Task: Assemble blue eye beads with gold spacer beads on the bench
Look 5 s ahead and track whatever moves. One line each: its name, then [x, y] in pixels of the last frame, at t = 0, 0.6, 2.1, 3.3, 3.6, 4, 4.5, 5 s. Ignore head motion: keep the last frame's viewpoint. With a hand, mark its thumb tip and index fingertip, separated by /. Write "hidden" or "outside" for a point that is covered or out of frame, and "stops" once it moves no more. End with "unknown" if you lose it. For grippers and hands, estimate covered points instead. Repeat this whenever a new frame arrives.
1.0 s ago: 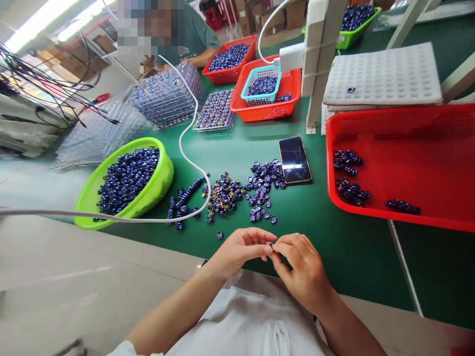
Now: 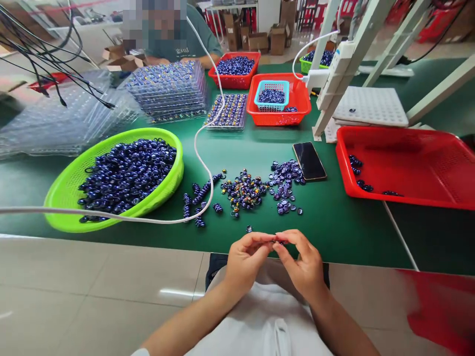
gold and blue ringed bead piece: [278, 240] [264, 244] [274, 239] [269, 237] [269, 235] [268, 236] [268, 232] [269, 237]
blue eye bead: [249, 228] [249, 228] [265, 236] stops
left hand: [274, 244]/[274, 240] [253, 243]/[259, 236] [265, 239]/[268, 234] [266, 239]/[273, 234] [266, 238]/[272, 233] [266, 239]/[271, 235] [267, 235]/[273, 230] [268, 232]/[269, 232]
right hand: [279, 244]/[277, 238] [273, 245]/[270, 246] [278, 240]/[276, 243] [274, 236]/[276, 242] [272, 235]/[276, 241] [271, 236]/[274, 241] [270, 231]/[275, 237] [278, 237]/[275, 237]

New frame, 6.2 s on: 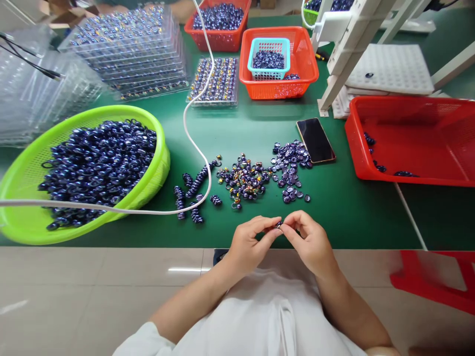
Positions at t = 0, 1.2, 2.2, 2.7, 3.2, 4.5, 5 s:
gold and blue ringed bead piece: [279, 225] [280, 231] [285, 232] [283, 231] [285, 232] [274, 219] [271, 216]
blue eye bead: [279, 225] [279, 239] [285, 240] [283, 236] [284, 238] [272, 225] [269, 222]
left hand: [280, 231]/[284, 223] [280, 233]/[286, 227] [280, 235]/[290, 227] [279, 234]/[288, 228] [279, 234]/[288, 228] [273, 220]/[275, 216] [271, 217]/[273, 213]
right hand: [283, 225]/[286, 229] [290, 237]/[285, 234] [289, 232]/[285, 230] [287, 230]/[282, 231] [288, 230]/[284, 230] [312, 203]/[305, 201] [304, 203]/[300, 200]

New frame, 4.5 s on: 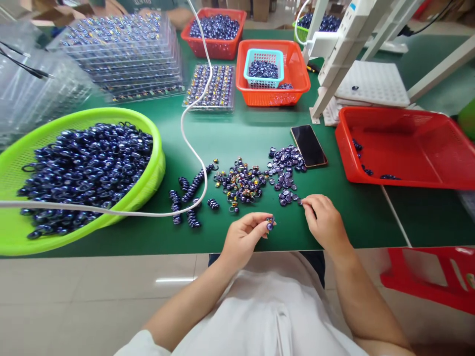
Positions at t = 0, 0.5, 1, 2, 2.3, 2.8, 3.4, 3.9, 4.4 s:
gold and blue ringed bead piece: [272, 222] [268, 218] [278, 225] [276, 224] [277, 227] [276, 228] [279, 231] [283, 235] [282, 235]
blue eye bead: [269, 227] [267, 224] [278, 232] [275, 230] [274, 231] [274, 233] [278, 239] [285, 243] [282, 243]
flat blue disc cap: [300, 203] [297, 203] [281, 223] [282, 224] [281, 226] [279, 227] [283, 231] stops
left hand: [271, 222]/[272, 218] [269, 219]/[270, 216] [276, 225]/[279, 220] [275, 226]/[279, 219] [277, 227]/[277, 220] [275, 229]/[278, 221] [273, 234]/[286, 223] [278, 241]/[290, 230] [274, 240]/[286, 232]
right hand: [306, 205]/[300, 203] [299, 205]/[296, 202] [281, 230]/[276, 228] [283, 229]/[283, 226] [283, 232]/[282, 227] [282, 234]/[281, 231] [282, 234]/[282, 230] [283, 235]/[280, 228] [281, 235]/[277, 229]

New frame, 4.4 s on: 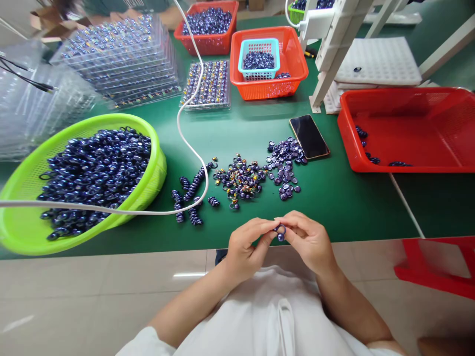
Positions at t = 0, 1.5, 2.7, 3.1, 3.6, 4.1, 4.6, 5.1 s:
gold and blue ringed bead piece: [235, 205] [235, 205] [235, 205] [234, 205] [268, 223] [279, 233] [268, 239] [275, 230]
left hand: [273, 235]/[284, 226] [288, 249]/[290, 230] unknown
right hand: [281, 230]/[276, 224] [282, 240]/[279, 241] [271, 225]/[260, 212] [270, 227]/[260, 222] [272, 230]/[265, 219] [284, 232]/[286, 229] [279, 252]/[266, 238] [281, 232]/[278, 233]

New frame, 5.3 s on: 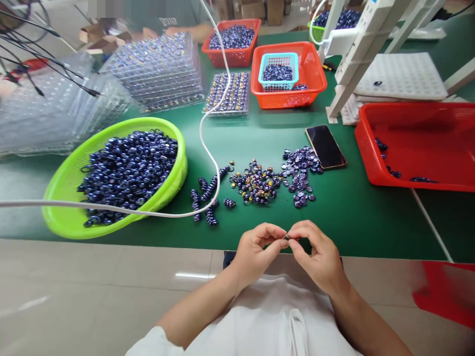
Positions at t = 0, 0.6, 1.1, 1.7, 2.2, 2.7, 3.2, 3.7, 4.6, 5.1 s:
blue eye bead: [234, 205] [247, 208] [259, 211] [285, 228] [286, 233] [285, 231] [284, 229] [285, 239] [289, 241] [291, 248]
left hand: [287, 242]/[285, 238] [233, 204]/[237, 205] [258, 212]/[259, 209] [287, 234]/[289, 225] [285, 237]/[293, 231] [284, 239]/[296, 233] [287, 233]/[287, 227] [284, 231]/[283, 229] [284, 233]/[294, 231] [291, 240]/[293, 238]
right hand: [293, 240]/[290, 240] [294, 238]/[294, 241] [292, 243]/[290, 245] [295, 243]/[293, 245] [292, 234]/[292, 239] [291, 237]/[294, 241] [288, 230]/[291, 233] [294, 239]/[293, 234] stops

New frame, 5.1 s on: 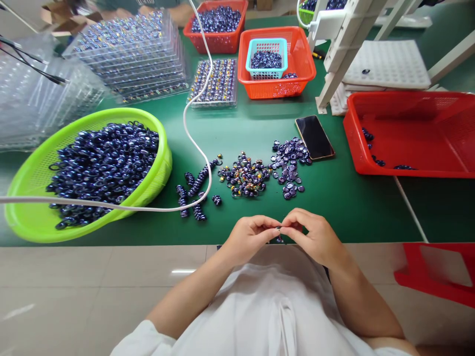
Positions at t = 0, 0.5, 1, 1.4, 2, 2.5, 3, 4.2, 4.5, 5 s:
gold and blue ringed bead piece: [280, 230] [277, 223] [279, 221] [280, 227] [282, 227] [281, 227] [283, 229] [273, 216] [281, 221] [278, 218]
blue eye bead: [280, 239] [278, 229] [293, 226] [282, 238] [281, 236] [280, 234] [281, 237] [272, 223] [281, 228] [275, 224]
flat blue disc cap: hidden hidden hidden hidden hidden hidden hidden [291, 213] [286, 215] [280, 218]
left hand: [281, 231]/[283, 229] [276, 220]/[277, 219] [279, 224]/[279, 220] [279, 225]/[282, 225] [279, 228]/[282, 225] [278, 230]/[283, 226] [278, 231]/[281, 228] [272, 218]/[274, 215] [281, 222]/[281, 219] [277, 220]/[277, 214]
right hand: [283, 227]/[285, 233] [286, 231]/[275, 242] [291, 231]/[288, 228] [290, 239]/[287, 235] [290, 235]/[286, 232] [288, 233]/[283, 229] [287, 229]/[284, 230] [293, 217]/[293, 219] [288, 219]/[285, 213] [283, 225]/[284, 221]

